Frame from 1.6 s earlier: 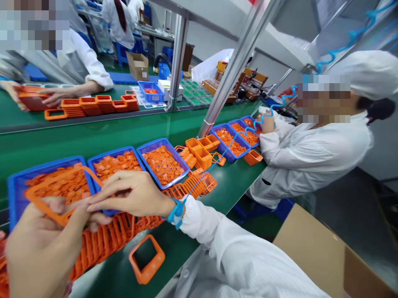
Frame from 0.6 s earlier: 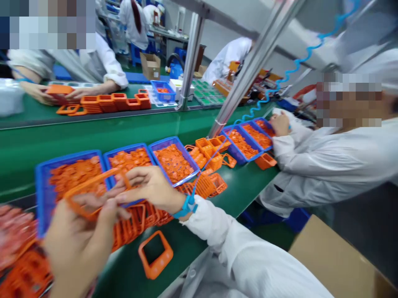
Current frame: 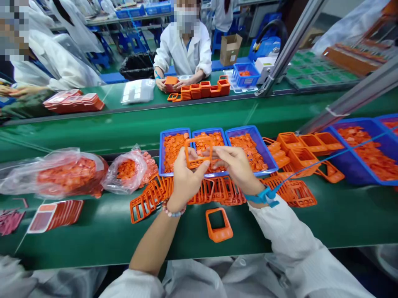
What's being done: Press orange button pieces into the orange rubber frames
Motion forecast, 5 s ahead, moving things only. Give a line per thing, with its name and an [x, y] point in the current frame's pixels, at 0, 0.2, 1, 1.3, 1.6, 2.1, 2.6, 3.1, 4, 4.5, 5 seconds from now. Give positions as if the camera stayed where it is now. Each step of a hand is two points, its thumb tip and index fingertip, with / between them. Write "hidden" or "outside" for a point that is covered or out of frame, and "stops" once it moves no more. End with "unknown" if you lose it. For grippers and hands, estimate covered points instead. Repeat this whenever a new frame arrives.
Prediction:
orange rubber frame: [198, 152] [179, 145] [187, 146] [188, 146] [197, 149] [201, 147] [198, 147] [204, 152] [210, 146] [209, 147] [207, 148]
left hand: [209, 160]/[194, 159] [196, 154]/[179, 155] [201, 155]/[187, 149] [197, 152]/[188, 147] [201, 156]/[196, 149] [208, 159]/[203, 150] [201, 157]/[198, 149] [199, 149]/[196, 141] [179, 166]/[183, 160] [189, 160]/[189, 160] [188, 163]/[190, 162]
right hand: [213, 150]/[206, 152] [215, 158]/[212, 158] [217, 163]/[212, 162] [211, 157]/[204, 154] [216, 155]/[207, 151] [207, 159]/[203, 161] [201, 165]/[196, 161] [207, 155]/[208, 154] [211, 152]/[214, 154] [208, 154]/[212, 155] [206, 155]/[211, 157]

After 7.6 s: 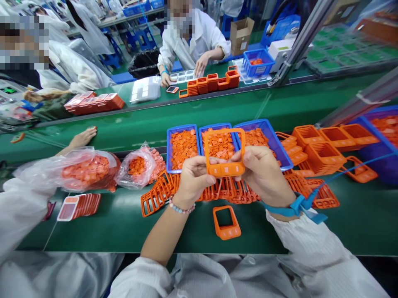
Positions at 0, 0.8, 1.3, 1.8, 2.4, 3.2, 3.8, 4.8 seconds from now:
orange rubber frame: [225, 153] [226, 158] [226, 157] [225, 156] [231, 147] [227, 162] [223, 224] [225, 226]
left hand: [217, 179]/[213, 165] [215, 185]/[213, 172] [214, 184]/[212, 171] [216, 183]/[212, 169] [218, 160]/[215, 166] [225, 171]/[212, 185] [207, 170]/[209, 182] [153, 188]/[154, 193]
right hand: [243, 155]/[231, 162] [245, 159]/[233, 169] [246, 158]/[233, 169] [244, 157]/[232, 168] [219, 167]/[220, 166] [228, 172]/[224, 145] [227, 231]/[213, 219] [222, 237]/[215, 230]

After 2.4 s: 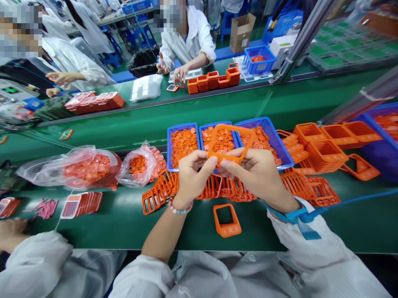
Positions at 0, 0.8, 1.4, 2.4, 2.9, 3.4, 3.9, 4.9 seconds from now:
orange rubber frame: [231, 145] [227, 160] [223, 222] stops
orange rubber frame: [152, 200] [152, 200] [152, 200] [152, 200] [152, 202] [120, 196] [166, 162] [209, 148]
left hand: [218, 158]/[215, 164] [225, 169]/[212, 183] [206, 168]/[209, 181] [154, 186]/[155, 191] [155, 214]/[147, 190] [109, 204]/[129, 186] [179, 172]/[177, 161] [213, 151]/[215, 157]
right hand: [218, 165]/[219, 164] [227, 171]/[224, 143] [227, 229]/[214, 217] [222, 235]/[215, 228] [227, 248]/[204, 218] [242, 174]/[237, 153] [251, 154]/[247, 151] [216, 160]/[213, 161]

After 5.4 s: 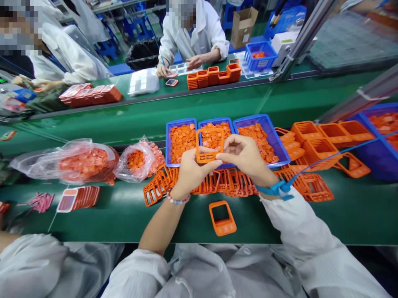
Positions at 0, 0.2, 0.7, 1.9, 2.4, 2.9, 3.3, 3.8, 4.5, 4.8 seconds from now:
orange rubber frame: [210, 144] [203, 142] [197, 140] [212, 152] [217, 148] [246, 131] [244, 135] [241, 134] [227, 143] [227, 141]
left hand: [225, 160]/[217, 156] [216, 156]/[210, 152] [209, 151]/[205, 147] [214, 146]/[223, 155] [211, 147]/[220, 147] [186, 143]/[187, 141] [190, 146]/[190, 144] [201, 141]/[198, 144] [215, 140]/[212, 153] [216, 141]/[220, 139]
right hand: [213, 157]/[223, 152] [220, 147]/[221, 153] [224, 151]/[221, 152] [218, 153]/[209, 156] [214, 151]/[222, 135] [230, 140]/[235, 135] [228, 144]/[233, 139] [226, 141]/[231, 140] [219, 150]/[213, 147] [217, 150]/[212, 144]

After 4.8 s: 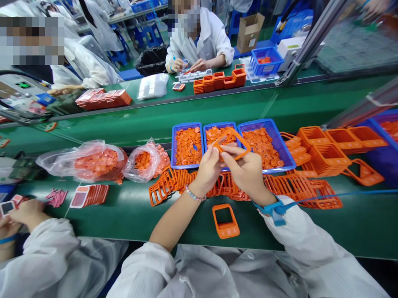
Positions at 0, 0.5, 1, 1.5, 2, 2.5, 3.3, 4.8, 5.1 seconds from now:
orange rubber frame: [231, 145] [235, 143] [234, 143] [235, 145] [237, 146] [237, 147] [229, 151] [224, 218] [225, 217]
left hand: [220, 145]/[225, 143] [223, 150]/[228, 150] [222, 157]/[230, 156] [224, 165]/[233, 158] [223, 167]/[233, 156] [228, 168]/[235, 160] [227, 158]/[217, 171] [194, 143]/[203, 159] [203, 146]/[204, 162]
right hand: [222, 154]/[217, 148] [227, 148]/[224, 147] [250, 136]/[226, 148] [253, 137]/[226, 149] [254, 138]/[228, 152] [255, 137]/[232, 156] [227, 158]/[233, 164] [228, 239]/[219, 237] [222, 229]/[214, 226]

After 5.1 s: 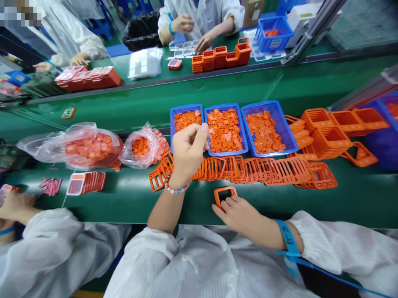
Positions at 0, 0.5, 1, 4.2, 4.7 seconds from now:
orange rubber frame: [226, 199] [229, 200] [228, 211] hidden hidden
stack of orange rubber frames: [226, 200] [222, 202] [222, 212] hidden hidden
left hand: [211, 123]/[211, 143] [193, 119]/[197, 141] [191, 121]/[195, 139] [203, 126]/[206, 139] [203, 126]/[206, 139]
right hand: [223, 210]/[216, 208] [228, 223]/[213, 217] [221, 227]/[213, 227] unknown

